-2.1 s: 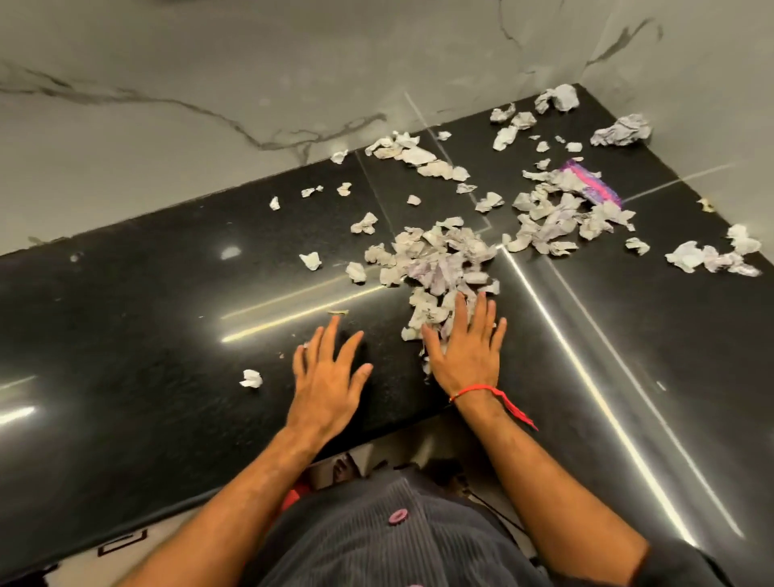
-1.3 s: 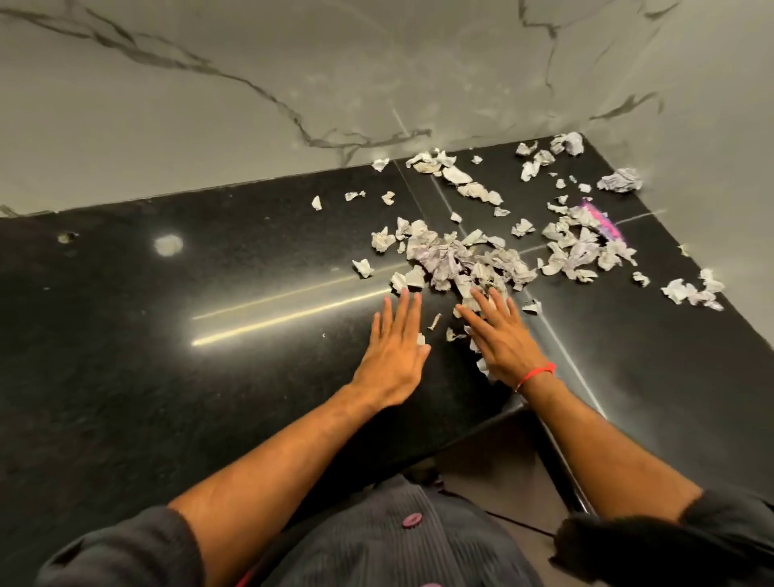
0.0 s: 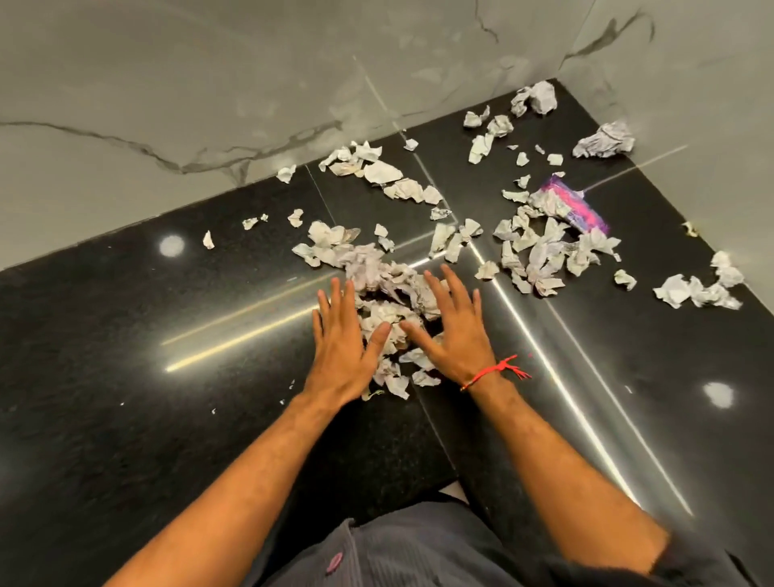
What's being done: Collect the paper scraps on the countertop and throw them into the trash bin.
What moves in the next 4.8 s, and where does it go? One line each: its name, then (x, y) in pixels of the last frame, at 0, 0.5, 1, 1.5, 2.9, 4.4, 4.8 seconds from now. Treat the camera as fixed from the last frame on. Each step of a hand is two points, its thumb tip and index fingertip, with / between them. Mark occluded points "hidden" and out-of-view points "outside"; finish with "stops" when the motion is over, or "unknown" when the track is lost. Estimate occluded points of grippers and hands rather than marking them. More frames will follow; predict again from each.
pile of paper scraps: (385, 297) (377, 279) (377, 279) (377, 279) (377, 279) (397, 320) (391, 316)
left hand: (389, 324)/(351, 280) (529, 315)/(535, 268) (570, 295)/(567, 256) (563, 265)/(550, 238) (475, 204)/(463, 170) (364, 212)/(365, 203) (259, 225)/(230, 213)
right hand: (405, 321)/(430, 271) (620, 260)/(654, 240) (591, 281)/(589, 262) (593, 254)/(600, 238) (524, 129)/(538, 107) (365, 208)/(361, 199) (337, 231)/(333, 220)

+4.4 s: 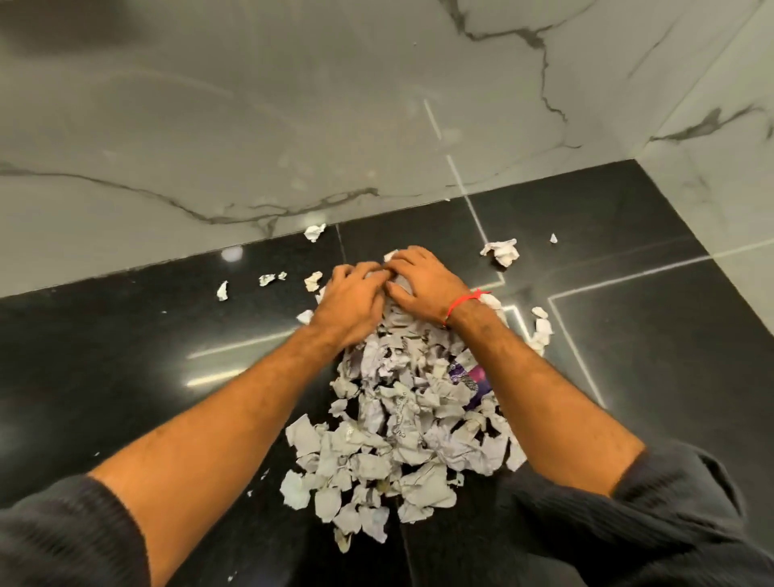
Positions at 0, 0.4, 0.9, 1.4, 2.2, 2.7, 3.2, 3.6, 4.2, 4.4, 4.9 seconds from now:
pile of paper scraps: (399, 418) (391, 415) (385, 412) (409, 410) (399, 440) (390, 448) (373, 493) (367, 481) (345, 488) (354, 474) (332, 500)
pink and purple wrapper: (474, 380) (474, 380) (474, 380) (474, 380) (490, 415) (471, 433) (454, 449) stops
left hand: (383, 290)/(390, 276) (274, 285)/(252, 265) (329, 263)/(319, 239) (402, 293)/(404, 289) (382, 330)/(385, 303) (398, 376)/(394, 344) (296, 577)/(288, 455) outside/(303, 557) outside/(264, 539) outside/(284, 574) outside/(260, 574)
right hand: (386, 285)/(386, 271) (348, 311)/(348, 294) (362, 251)/(357, 239) (531, 247)/(548, 228) (440, 327)/(436, 309) (414, 386)/(418, 351) (463, 549)/(498, 466) outside/(402, 577) outside outside/(327, 581) outside/(377, 551)

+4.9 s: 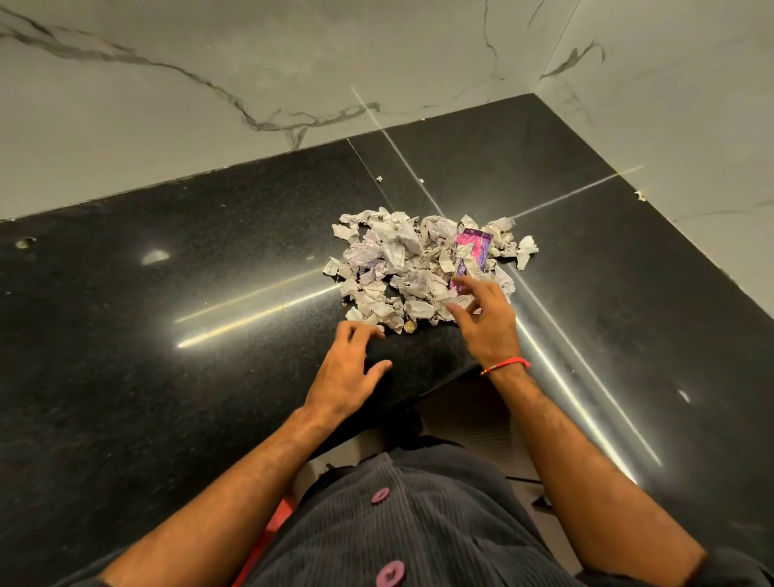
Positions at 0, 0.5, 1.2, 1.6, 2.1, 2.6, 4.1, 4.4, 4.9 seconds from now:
pile of paper scraps: (417, 266) (422, 263) (427, 250) (426, 256) (426, 256) (435, 259) (414, 261) (407, 245) (394, 207)
left hand: (392, 362)/(377, 327) (397, 328)/(391, 289) (415, 263)/(409, 229) (409, 334)/(391, 297) (402, 318)/(407, 313) (435, 230)/(425, 211) (425, 282)/(415, 224) (408, 245)/(408, 212) (404, 223)/(397, 175)
right hand: (441, 313)/(456, 277) (411, 328)/(410, 294) (450, 255)/(442, 237) (420, 348)/(412, 307) (419, 326)/(416, 324) (450, 233)/(453, 215) (430, 274)/(423, 226) (425, 242)/(413, 208) (411, 228)/(400, 180)

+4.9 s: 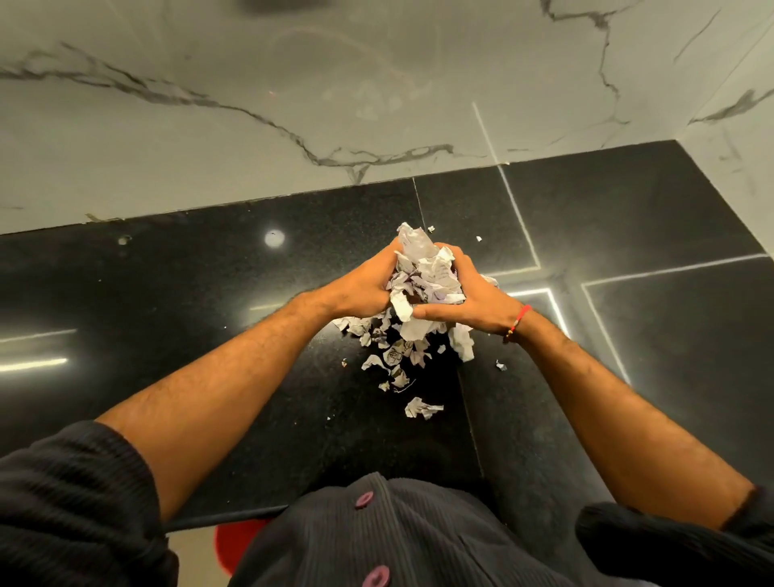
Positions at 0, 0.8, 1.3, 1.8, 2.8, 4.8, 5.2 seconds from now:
pile of paper scraps: (423, 272) (413, 259) (334, 276) (306, 304) (54, 530) (230, 578) (230, 578)
left hand: (419, 299)/(425, 243) (411, 297)/(413, 237) (340, 310)/(321, 255) (313, 339)/(285, 283) (72, 564)/(34, 507) outside outside
right hand: (416, 312)/(426, 250) (409, 292)/(411, 237) (333, 311)/(327, 257) (309, 338)/(296, 282) (63, 573)/(15, 523) (244, 537)/(253, 511) (253, 554)/(244, 535)

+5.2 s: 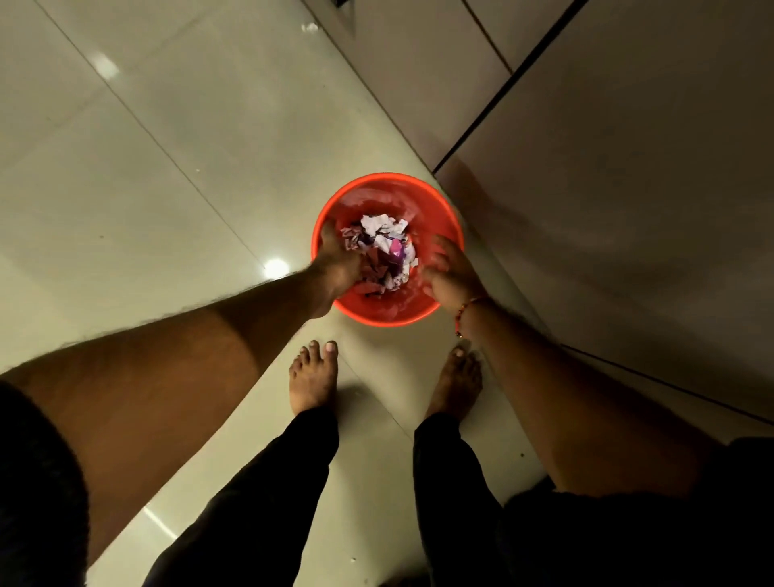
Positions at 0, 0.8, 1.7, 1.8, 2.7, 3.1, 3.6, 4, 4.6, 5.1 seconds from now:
left hand: (328, 344)/(321, 331) (294, 301)/(294, 270) unknown
right hand: (421, 275)/(424, 239) (443, 303)/(443, 265) unknown

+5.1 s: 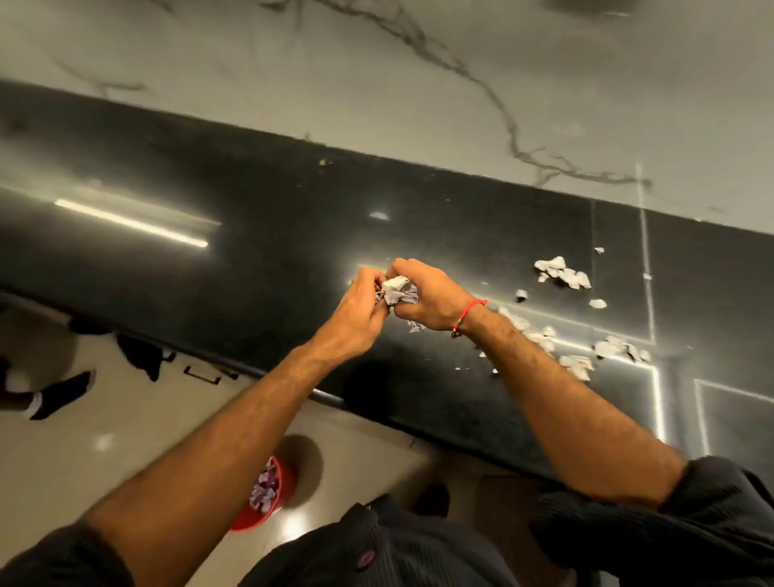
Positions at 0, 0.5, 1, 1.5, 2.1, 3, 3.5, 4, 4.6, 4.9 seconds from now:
handful of paper scraps: (398, 292) (158, 399) (206, 467) (242, 482) hidden hidden hidden hidden hidden hidden
left hand: (375, 303)/(375, 293) (166, 405)/(166, 396) (203, 482)/(205, 472) (252, 494)/(240, 481) (204, 497)/(192, 475) (330, 411)/(336, 365) (485, 380)/(488, 354) (515, 335)/(527, 325) (527, 310)/(533, 289) (543, 279)/(547, 278)
right hand: (387, 311)/(384, 291) (174, 410)/(175, 394) (221, 473)/(213, 466) (253, 493)/(251, 475) (214, 504)/(214, 473) (357, 411)/(358, 379) (539, 394)/(544, 374) (554, 357)/(554, 346) (600, 353)/(621, 340) (607, 341)/(600, 334)

